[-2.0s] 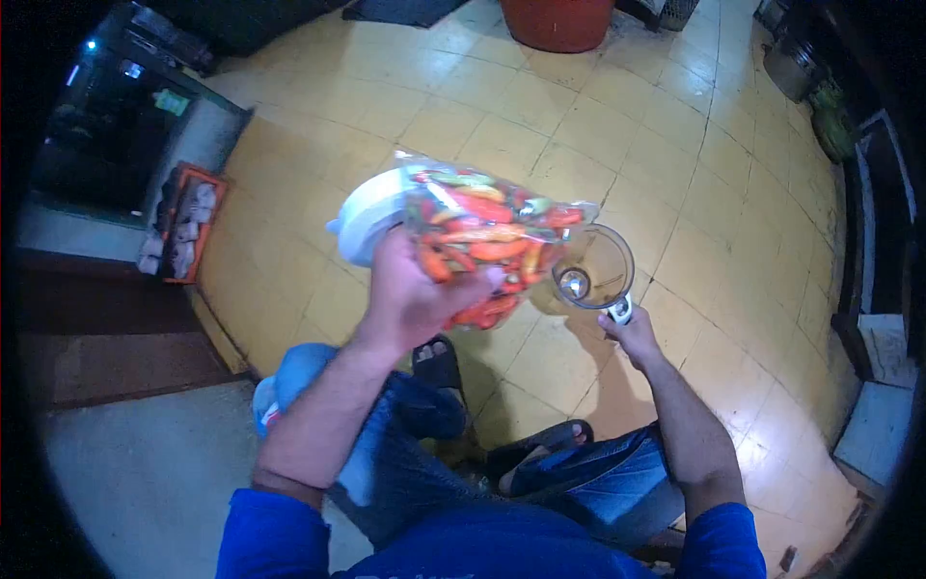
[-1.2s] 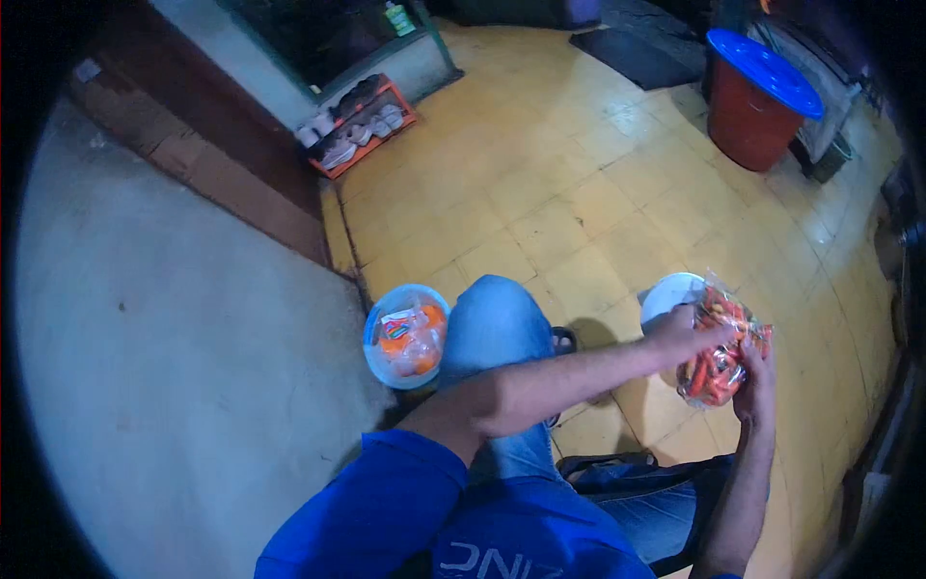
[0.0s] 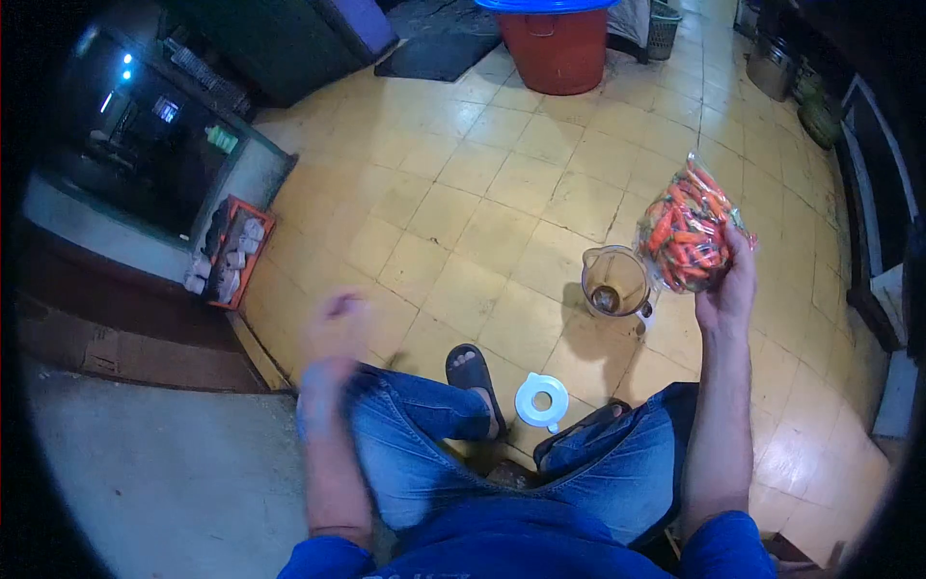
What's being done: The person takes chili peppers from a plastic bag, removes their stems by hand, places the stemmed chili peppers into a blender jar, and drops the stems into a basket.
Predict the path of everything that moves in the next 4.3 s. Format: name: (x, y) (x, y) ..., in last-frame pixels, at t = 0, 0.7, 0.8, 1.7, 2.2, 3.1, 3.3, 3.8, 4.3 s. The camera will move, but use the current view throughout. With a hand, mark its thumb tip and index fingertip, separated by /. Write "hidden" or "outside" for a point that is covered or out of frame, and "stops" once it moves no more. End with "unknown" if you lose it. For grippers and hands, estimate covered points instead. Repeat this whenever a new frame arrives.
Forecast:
clear plastic bag of chili peppers: (690, 232) (701, 237) (702, 237) (710, 250) (712, 253) (687, 266) (666, 273) (576, 315) (546, 296)
blue plastic basket with liner and wrappers: hidden (315, 412) (312, 418) (485, 276) (468, 282) (470, 280) (492, 274) (489, 266) (489, 266)
left hand: (373, 321)/(373, 316) (352, 404)/(350, 400) (352, 405)/(349, 398) (464, 350)/(490, 341) (479, 323)/(501, 285) (452, 304)/(438, 282) (467, 323)/(460, 303) (563, 283)/(570, 248) (546, 280)/(544, 257)
right hand: (732, 226)/(729, 221) (756, 233)/(744, 225) (756, 234)/(745, 226) (759, 243)/(752, 238) (764, 248)/(748, 233) (745, 262)/(740, 248) (731, 259)/(726, 238) (626, 280)/(621, 267) (560, 264)/(563, 265)

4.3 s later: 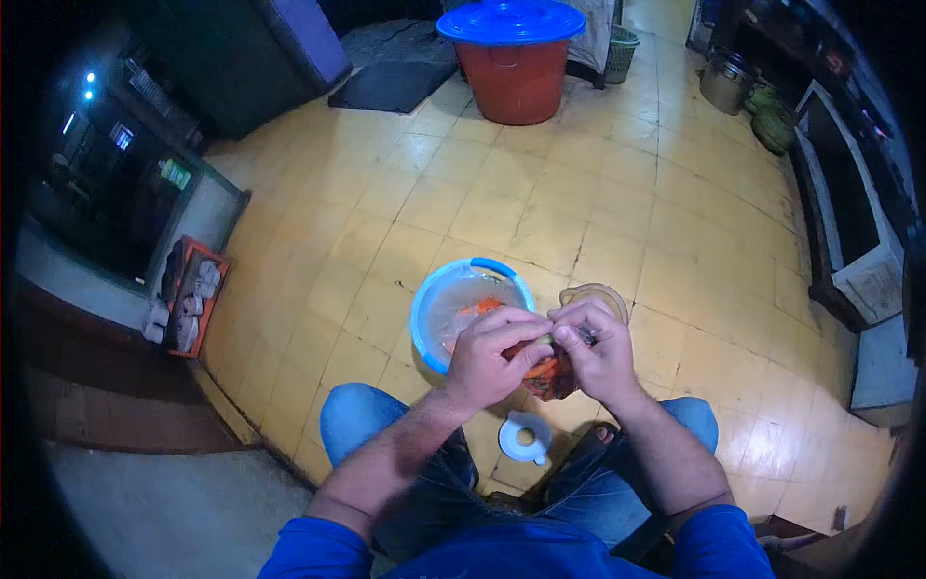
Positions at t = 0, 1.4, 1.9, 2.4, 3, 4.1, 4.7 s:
clear plastic bag of chili peppers: (547, 362) (571, 399) (586, 401) (567, 403) (553, 402) (557, 404) (534, 395)
red chili pepper: hidden hidden hidden hidden (566, 384) (569, 337) hidden
left hand: (545, 347)/(543, 324) (519, 346)/(520, 348) (512, 353)/(508, 358) (544, 371)/(545, 376) (539, 384)/(542, 390) (544, 377)/(548, 383) (519, 381)/(517, 386)
right hand: (558, 329)/(560, 330) (642, 335)/(614, 362) (567, 379)/(581, 357) (579, 384)/(577, 375) (579, 379)/(576, 373) (570, 399)/(566, 385) (564, 371)/(564, 357)

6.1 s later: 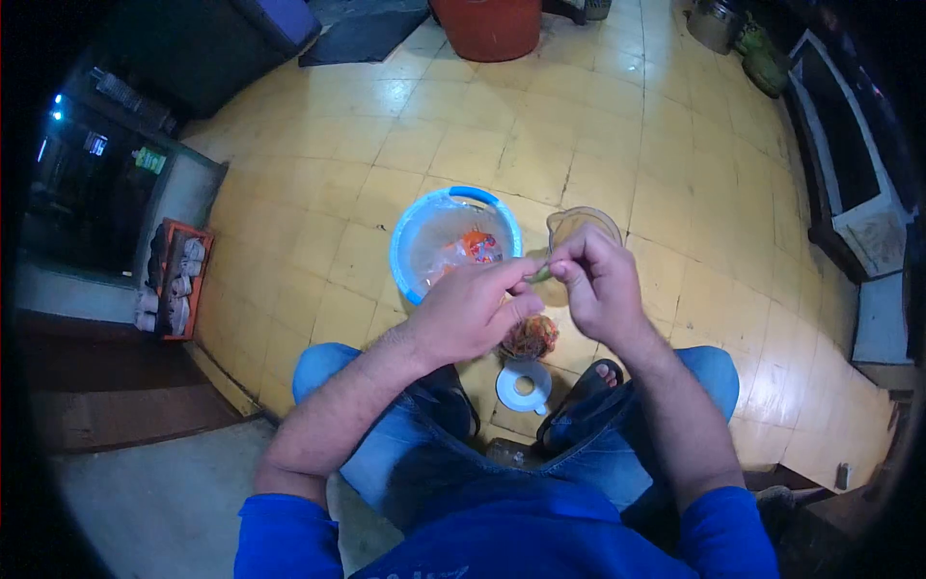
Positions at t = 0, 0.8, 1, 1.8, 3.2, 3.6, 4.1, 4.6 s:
pale green chili pepper: (538, 275) (478, 260) (495, 266) (515, 234) (569, 254) stops
left hand: (537, 304)/(542, 269) (454, 260)/(459, 243) (471, 266)/(473, 250) (489, 240)/(475, 234) (504, 311)/(497, 304) (493, 326)/(491, 320) (485, 339)/(486, 331) (511, 301)/(506, 289)
right hand: (556, 263)/(564, 264) (478, 248)/(480, 245) (495, 256)/(499, 247) (514, 229)/(510, 214) (601, 255)/(600, 241) (591, 264)/(590, 248) (569, 276)/(573, 266) (526, 300)/(532, 294)

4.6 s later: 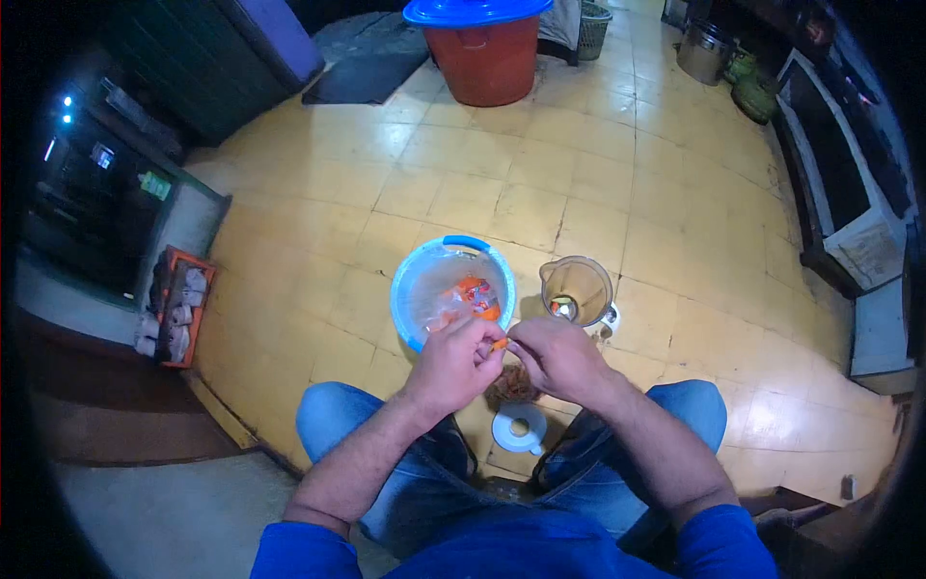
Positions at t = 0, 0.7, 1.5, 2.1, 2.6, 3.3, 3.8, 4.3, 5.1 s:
clear plastic bag of chili peppers: (514, 385) (514, 385) (510, 381) (537, 386) (558, 364) (530, 388) (536, 383) (541, 374) (522, 370)
orange chili pepper: (499, 345) (432, 281) hidden hidden hidden hidden hidden hidden hidden
red-orange chili pepper: hidden hidden hidden hidden hidden hidden hidden (501, 338) (494, 291)
left hand: (501, 352)/(496, 340) (434, 294)/(428, 283) (467, 275)/(459, 257) (491, 389)/(503, 370) (535, 376)/(541, 359) (509, 377)/(516, 366) (516, 373)/(519, 365) (496, 341)/(499, 332) (483, 303)/(486, 293)
right hand: (514, 351)/(520, 345) (473, 289)/(464, 268) (507, 381)/(505, 375) (539, 389)/(541, 382) (582, 339)/(585, 340) (531, 375)/(538, 374) (538, 371)/(543, 371) (546, 380)/(547, 378) (542, 318)/(546, 315)

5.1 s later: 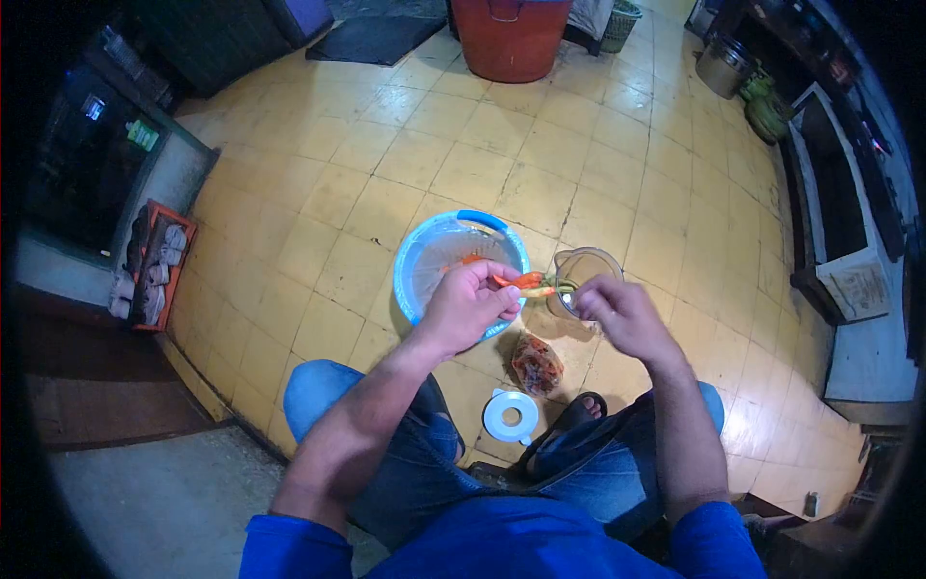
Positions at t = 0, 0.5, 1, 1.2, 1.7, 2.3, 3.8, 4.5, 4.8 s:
red-orange chili pepper: (527, 279) (534, 309) (507, 300) (520, 297) (582, 265) hidden hidden hidden (564, 294)
slender red chili pepper: (508, 284) (519, 302) (495, 298) (501, 297) (518, 306) (508, 320) hidden hidden hidden
yellow-orange chili pepper: (537, 292) (541, 318) (530, 312) (526, 310) (539, 317) (520, 336) (525, 303) (490, 290) (603, 270)
left hand: (515, 291)/(516, 280) (521, 312)/(524, 302) (506, 312)/(503, 296) (513, 315)/(510, 296) (529, 323)/(524, 308) (509, 324)/(509, 317) (514, 310)/(514, 303) (481, 293)/(481, 278) (490, 282)/(486, 250)
right hand: (572, 312)/(573, 309) (568, 292)/(570, 296) (525, 296)/(524, 284) (565, 286)/(566, 269) (578, 282)/(580, 267) (542, 328)/(539, 320) (548, 312)/(550, 307) (515, 305)/(504, 284) (604, 273)/(601, 263)

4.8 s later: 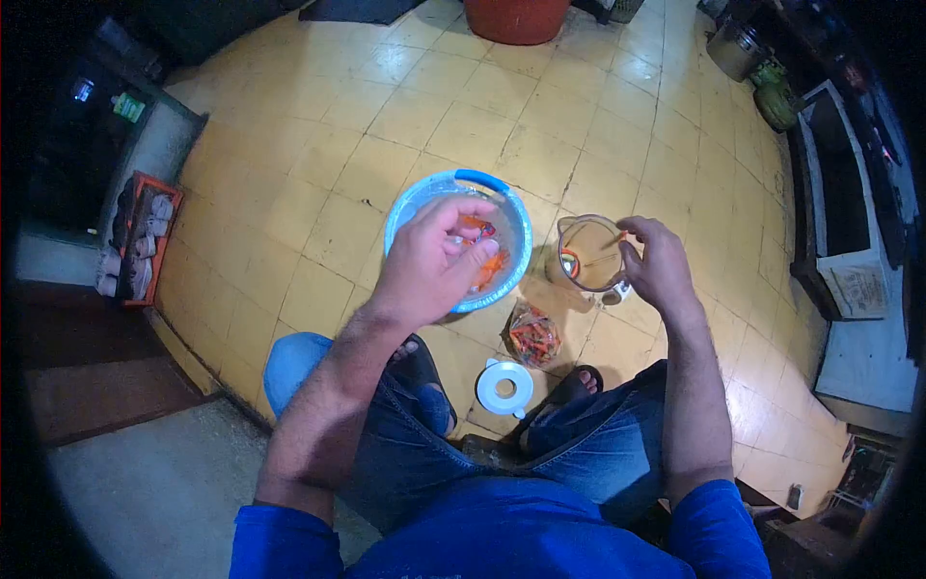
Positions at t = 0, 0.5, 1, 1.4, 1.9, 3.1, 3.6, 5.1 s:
handful of red chili peppers: hidden hidden hidden hidden hidden (527, 278) (522, 307) (517, 314)
left hand: (495, 247)/(491, 212) (484, 250)/(487, 221) (490, 254)/(491, 231) (493, 254)/(492, 232) (485, 244)/(485, 227) (507, 261)/(537, 249) (549, 309)/(549, 294) (515, 265)/(539, 270)
right hand: (615, 243)/(612, 232) (530, 343)/(538, 336) (539, 349)/(545, 333) (515, 342)/(516, 323) (522, 345)/(519, 335) (535, 320)/(531, 297) (550, 299)/(553, 290) (602, 234)/(597, 213)

